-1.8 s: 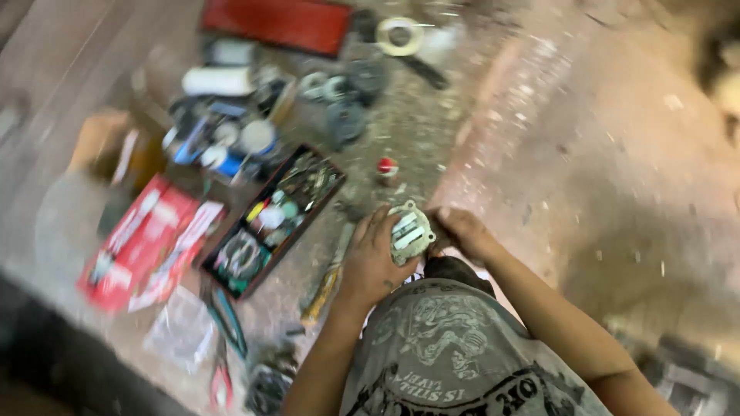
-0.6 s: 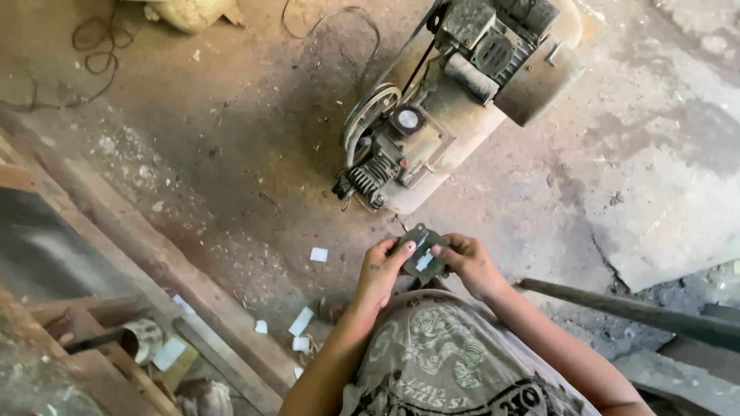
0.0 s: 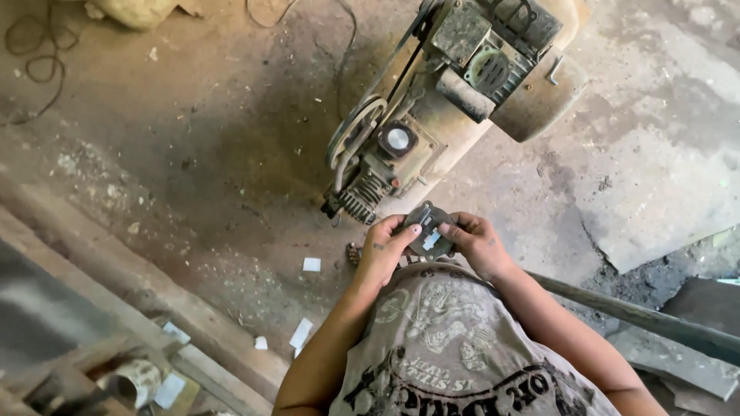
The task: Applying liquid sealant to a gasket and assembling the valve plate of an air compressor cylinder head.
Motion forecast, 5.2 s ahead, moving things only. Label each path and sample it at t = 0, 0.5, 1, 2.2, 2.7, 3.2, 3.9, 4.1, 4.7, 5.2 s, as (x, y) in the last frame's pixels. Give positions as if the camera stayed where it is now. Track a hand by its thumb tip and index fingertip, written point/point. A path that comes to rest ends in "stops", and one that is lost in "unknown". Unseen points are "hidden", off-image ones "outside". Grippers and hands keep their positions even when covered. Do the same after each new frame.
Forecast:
slotted metal valve plate: (428, 230) (417, 178) (510, 93) (473, 97) (439, 134) (435, 147) (444, 142) (445, 138) (450, 135) (447, 145)
left hand: (420, 225)/(418, 221) (371, 179)/(379, 177) (404, 147)/(415, 148) (374, 80)/(389, 114) (407, 141)/(403, 142) (428, 150)/(425, 158) (414, 141)/(414, 145) (417, 135)/(422, 132) (445, 127)/(443, 123) (436, 131)/(422, 126)
right hand: (439, 226)/(436, 232) (426, 174)/(425, 181) (495, 105)/(490, 99) (484, 100)/(477, 109) (453, 129)/(446, 138) (450, 141)/(445, 149) (454, 144)/(451, 145) stops

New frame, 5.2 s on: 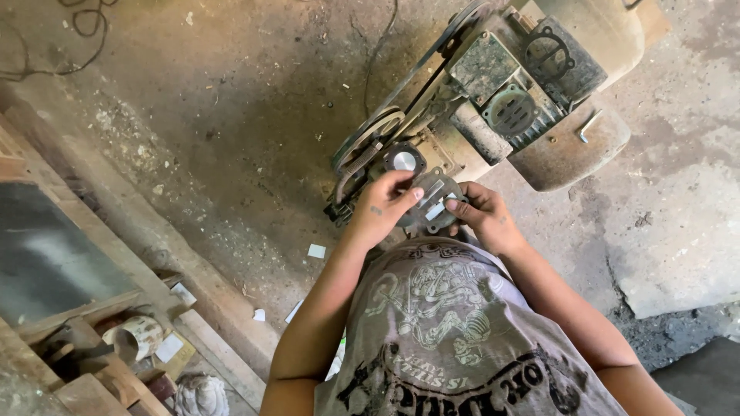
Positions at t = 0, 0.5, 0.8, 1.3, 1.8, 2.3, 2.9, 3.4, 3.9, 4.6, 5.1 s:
slotted metal valve plate: (435, 203) (427, 220) (428, 220) (434, 223) (431, 211) (416, 216) (422, 209) (463, 201) (463, 202) (459, 226) (445, 222)
left hand: (421, 191)/(412, 177) (414, 221)/(414, 212) (417, 218)/(414, 209) (427, 221)/(425, 215) (422, 208)/(425, 215) (402, 209)/(403, 218) (400, 200)/(408, 209) (408, 185)/(390, 174) (398, 186)/(387, 172) (404, 181)/(399, 181) (400, 176)/(398, 175)
right hand: (446, 203)/(444, 203) (442, 208)/(440, 211) (426, 207)/(428, 210) (424, 210)/(425, 220) (428, 192)/(427, 203) (427, 199)/(426, 204) (421, 193)/(419, 201) (468, 188)/(466, 198) (468, 190)/(466, 198) (469, 216)/(466, 227) (455, 213)/(451, 223)

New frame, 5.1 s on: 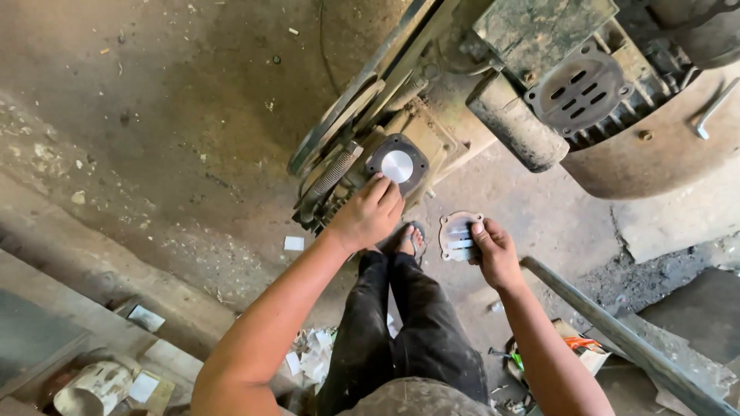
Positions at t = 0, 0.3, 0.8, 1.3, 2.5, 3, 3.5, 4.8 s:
slotted metal valve plate: (461, 236) (465, 206) (422, 184) (442, 259) (421, 243) (433, 167) (433, 149) (460, 162)
left hand: (399, 197)/(397, 195) (396, 188)/(392, 185) (379, 215)/(374, 198) (400, 204)/(386, 169) (429, 282)/(410, 225) (382, 266)/(348, 224) (406, 168)/(399, 147) (396, 163)/(390, 161)
right hand: (474, 224)/(469, 235) (482, 193)/(477, 209) (421, 165)/(427, 177) (452, 239)/(451, 256) (453, 226)/(411, 224) (468, 155)/(426, 153) (463, 126)/(424, 140) (498, 149)/(449, 155)

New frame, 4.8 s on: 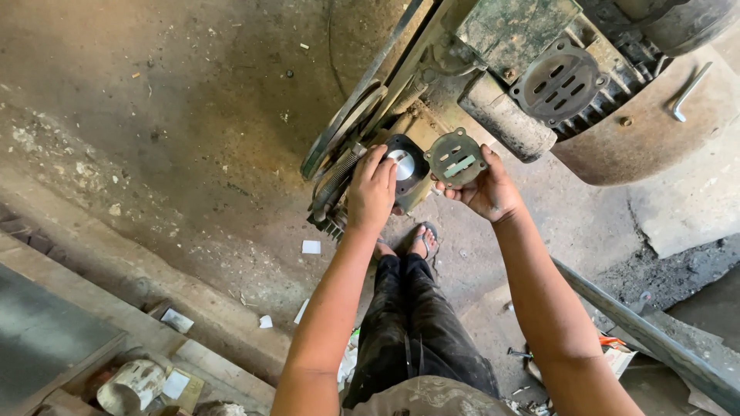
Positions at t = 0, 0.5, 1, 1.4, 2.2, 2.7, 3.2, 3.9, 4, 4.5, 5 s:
slotted metal valve plate: (456, 159) (454, 168) (457, 175) (459, 179) (465, 183) (461, 181) (434, 160) (428, 152) (424, 152) (421, 171) (397, 186)
left hand: (396, 163)/(391, 161) (395, 162)/(388, 164) (397, 164)/(389, 168) (401, 175)/(390, 173) (393, 170)/(385, 174) (394, 157)/(389, 158) (386, 175)/(382, 168) (363, 186)/(363, 177) (355, 192)/(357, 184) (335, 220)/(337, 212) (353, 232)/(357, 230)
right hand: (489, 145)/(446, 154) (490, 154)/(445, 163) (492, 162)/(447, 171) (497, 167)/(451, 173) (502, 170)/(455, 176) (497, 170)/(453, 175) (459, 143)/(433, 160) (428, 161)/(431, 157) (432, 159)/(440, 155) (419, 176)/(422, 167) (404, 194)/(405, 189)

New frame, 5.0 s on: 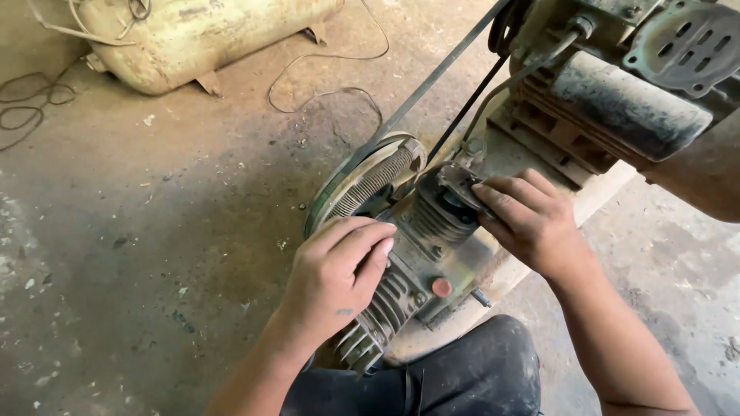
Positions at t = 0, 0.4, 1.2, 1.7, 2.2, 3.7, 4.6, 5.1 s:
slotted metal valve plate: (462, 187) (464, 189) (473, 197) (469, 195) (472, 192) (463, 183) (476, 173) (476, 169)
left hand: (387, 235)/(395, 231) (439, 196)/(450, 178) (475, 253)/(444, 193) (477, 231)/(447, 187) (476, 233)/(446, 186) (197, 332)/(201, 330) (201, 323)/(206, 322) (201, 322)/(207, 321)
right hand: (474, 200)/(475, 192) (471, 204)/(472, 195) (494, 218)/(483, 171) (486, 213)/(478, 182) (493, 204)/(479, 182) (483, 200)/(484, 186) (499, 181)/(497, 176) (501, 177)/(499, 174)

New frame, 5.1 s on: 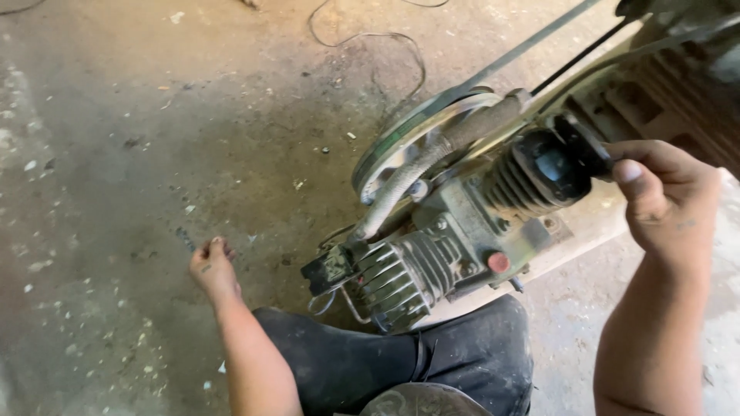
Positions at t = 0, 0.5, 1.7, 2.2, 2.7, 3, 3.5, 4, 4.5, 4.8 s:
slotted metal valve plate: (584, 142) (583, 145) (583, 148) (583, 151) (583, 153) (580, 148) (595, 154) (581, 150) (563, 167) (558, 174)
right hand: (619, 157)/(607, 154) (619, 164)/(601, 158) (621, 167)/(600, 161) (620, 170)/(596, 164) (617, 172)/(598, 165) (612, 172)/(595, 163) (614, 168)/(590, 169) (623, 163)/(602, 167) (575, 200)/(577, 172) (551, 215)/(572, 180)

